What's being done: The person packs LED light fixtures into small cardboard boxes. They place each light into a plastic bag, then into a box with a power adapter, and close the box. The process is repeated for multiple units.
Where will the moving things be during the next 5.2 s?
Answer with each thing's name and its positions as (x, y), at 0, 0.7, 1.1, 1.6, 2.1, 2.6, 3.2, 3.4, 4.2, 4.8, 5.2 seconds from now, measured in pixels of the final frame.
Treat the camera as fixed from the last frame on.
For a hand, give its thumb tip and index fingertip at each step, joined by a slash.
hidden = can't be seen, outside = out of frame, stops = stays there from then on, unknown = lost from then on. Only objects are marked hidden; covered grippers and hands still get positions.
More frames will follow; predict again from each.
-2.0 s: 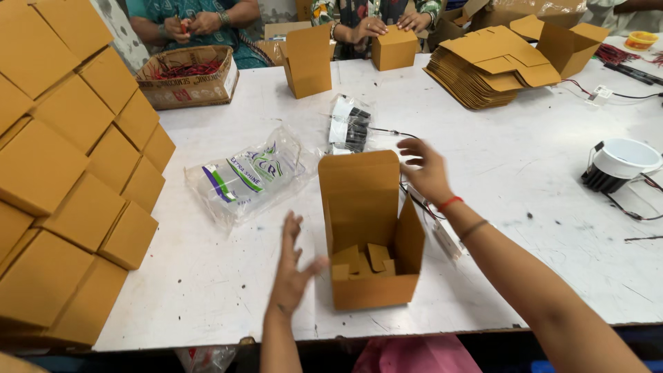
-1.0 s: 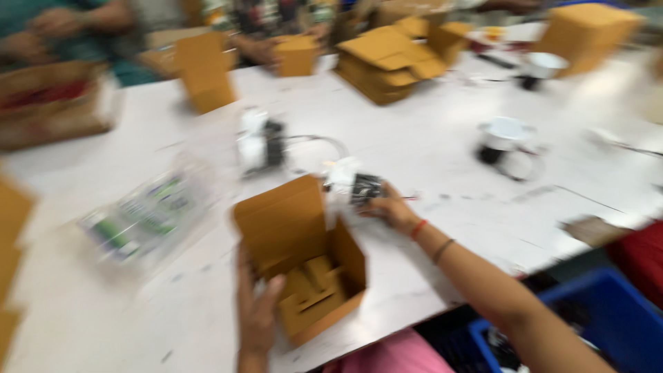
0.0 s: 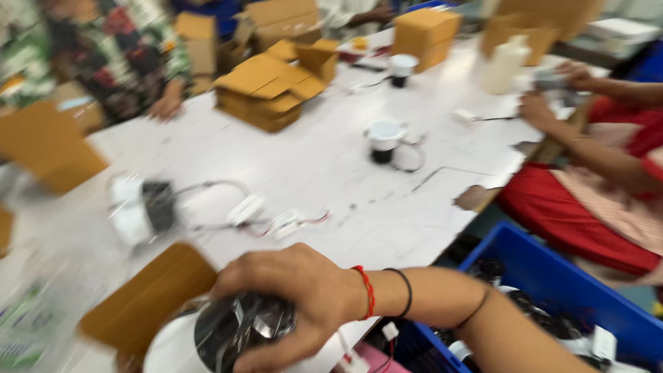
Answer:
small brown cardboard box: (161, 316) (238, 317) (239, 317) (235, 320) (246, 308) (246, 312) (238, 311) (240, 309) (222, 329) (218, 340) (226, 351)
white and black LED light in plastic wrap: (218, 334) (233, 339) (257, 327) (256, 334) (277, 319) (280, 327) (269, 334) (271, 329) (251, 352) (242, 368) outside
small white power adapter: (352, 363) (352, 363) (352, 363) (352, 363) outside outside (207, 334) (225, 318) (231, 331) stops
left hand: (230, 313)/(194, 276) (195, 340)/(161, 306) (199, 344)/(162, 310) (215, 352)/(164, 340) (306, 349)/(271, 300) (305, 354)/(255, 313) (304, 348)/(255, 322) (303, 350)/(258, 323) (295, 360)/(253, 341) outside/(264, 366) outside/(143, 371)
right hand: (258, 355)/(239, 289) (244, 316)/(241, 283) (283, 303)/(258, 296) (341, 314)/(347, 306) outside/(342, 371) outside (232, 333)/(213, 325) (254, 311)/(241, 297) (245, 325)/(226, 314) (256, 348)/(235, 346) (258, 270)/(242, 265)

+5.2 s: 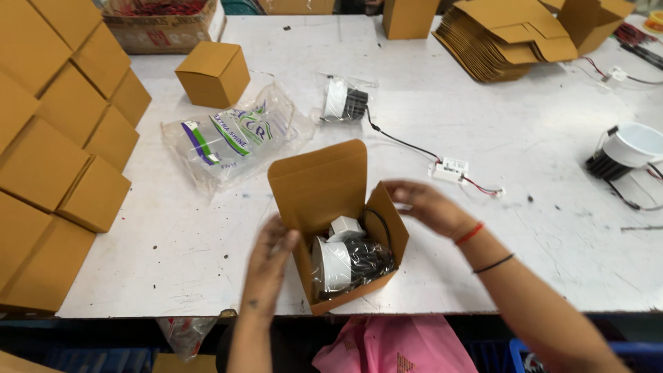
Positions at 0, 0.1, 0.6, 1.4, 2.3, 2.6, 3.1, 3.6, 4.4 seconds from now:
small brown cardboard box: (342, 238) (339, 241) (355, 262) (356, 270) (355, 262) (260, 243) (97, 263) (88, 265) (88, 265)
left hand: (296, 232)/(283, 214) (317, 234)/(305, 218) (313, 261)/(323, 250) (346, 323)/(329, 227) (363, 312)/(351, 234) (283, 274)/(251, 226) (128, 264)/(69, 244) (214, 248)/(171, 221) (322, 225)/(304, 197)
right hand: (396, 193)/(380, 182) (368, 223)/(356, 204) (375, 240)/(360, 231) (386, 305)/(342, 228) (387, 288)/(349, 221) (409, 228)/(404, 212) (388, 254)/(389, 243) (381, 260)/(384, 249) (373, 200)/(373, 200)

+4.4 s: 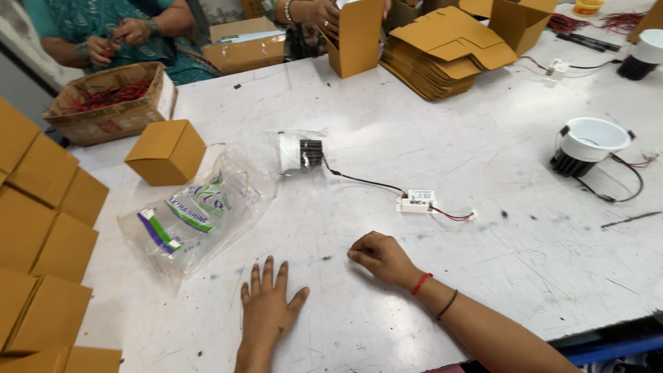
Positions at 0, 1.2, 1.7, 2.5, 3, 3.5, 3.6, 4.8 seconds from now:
printed plastic packet of bags: (195, 216) (195, 216) (206, 221) (249, 270) (257, 265) (255, 278) (256, 278) (258, 268)
small clear plastic bag: hidden hidden hidden hidden hidden (307, 276) (311, 276) (352, 274)
left hand: (306, 291)/(282, 264) (310, 285)/(288, 258) (246, 253)/(212, 245) (258, 270)/(246, 271) (307, 290)/(296, 285) (375, 322)/(366, 321) (377, 321)/(369, 322) (375, 310)/(359, 300)
right hand: (351, 255)/(353, 253) (311, 225)/(306, 200) (269, 249)/(269, 232) (313, 296)/(304, 291) (313, 286)/(307, 282) (319, 286)/(311, 277) (325, 284)/(319, 278) (368, 315)/(378, 310)

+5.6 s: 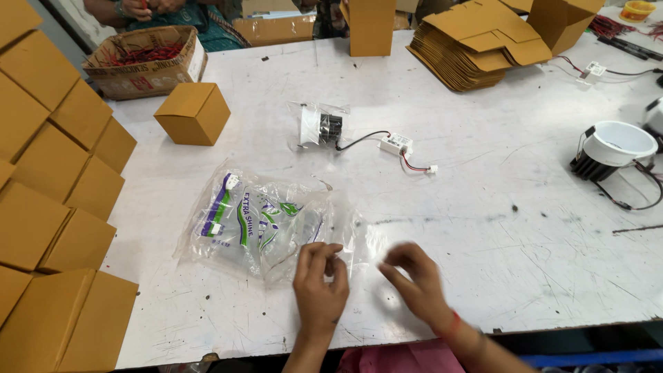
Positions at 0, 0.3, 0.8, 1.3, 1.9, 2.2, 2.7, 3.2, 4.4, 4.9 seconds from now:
small clear plastic bag: (352, 243) (381, 249) (399, 273) (368, 263) (369, 240) (374, 237) (378, 243) (379, 246) (396, 199) (368, 111)
white and black LED light: (609, 150) (609, 150) (609, 150) (609, 150) (531, 217) (464, 267) (417, 279) (413, 280) (393, 199) (368, 110)
left hand: (337, 259)/(339, 247) (389, 279)/(390, 263) (457, 334)/(453, 327) (376, 281)/(379, 270) (388, 259)/(389, 250) (402, 246)/(400, 239) (383, 250)/(381, 243) (374, 255)/(374, 248) (432, 239)/(431, 234) (371, 280)/(368, 276)
right hand: (383, 274)/(384, 264) (422, 301)/(404, 278) (414, 244)/(383, 238) (556, 164)/(609, 139) (508, 247)/(550, 217) (440, 293)/(490, 250) (408, 311)/(415, 261) (421, 309)/(407, 277) (401, 206)/(403, 187) (366, 128)/(383, 104)

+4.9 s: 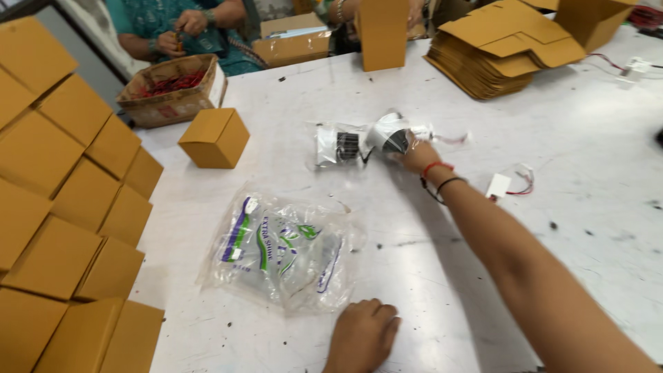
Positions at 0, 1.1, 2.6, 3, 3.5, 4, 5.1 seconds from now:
printed plastic packet of bags: (282, 252) (277, 251) (272, 237) stops
small clear plastic bag: hidden hidden (365, 270) (387, 277) (364, 274) (405, 278) (379, 291)
left hand: (397, 320)/(394, 316) (399, 308)/(390, 305) (394, 289)/(390, 296) (390, 294)/(386, 302) (359, 299)/(362, 284) (423, 325)/(427, 302) (424, 323)/(427, 304)
right hand: (390, 154)/(406, 130) (324, 257)/(323, 250) (405, 293)/(409, 285) (411, 286)/(416, 271) (432, 308)/(442, 294) (436, 362)/(425, 338) (369, 332)/(360, 294)

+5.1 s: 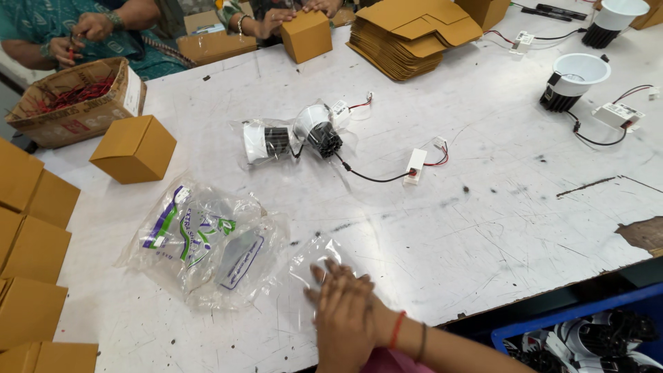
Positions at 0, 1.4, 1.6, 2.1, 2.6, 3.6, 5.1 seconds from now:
small clear plastic bag: (321, 278) (325, 273) (318, 278) (297, 286) (292, 297) (299, 267) (334, 203)
white and black LED light: (573, 82) (535, 133) (487, 188) (405, 260) (339, 338) (334, 298) (324, 207)
left hand: (366, 300)/(367, 281) (362, 295)/(366, 284) (344, 292)/(352, 278) (325, 273)/(329, 255) (324, 275)/(331, 267) (309, 297)/(306, 294) (380, 296)/(378, 293)
right hand: (317, 320)/(305, 285) (542, 159)/(553, 148) (506, 211)/(511, 178) (413, 290)/(408, 254) (383, 346)/(357, 277) (348, 310)/(354, 268) (342, 224)/(338, 195)

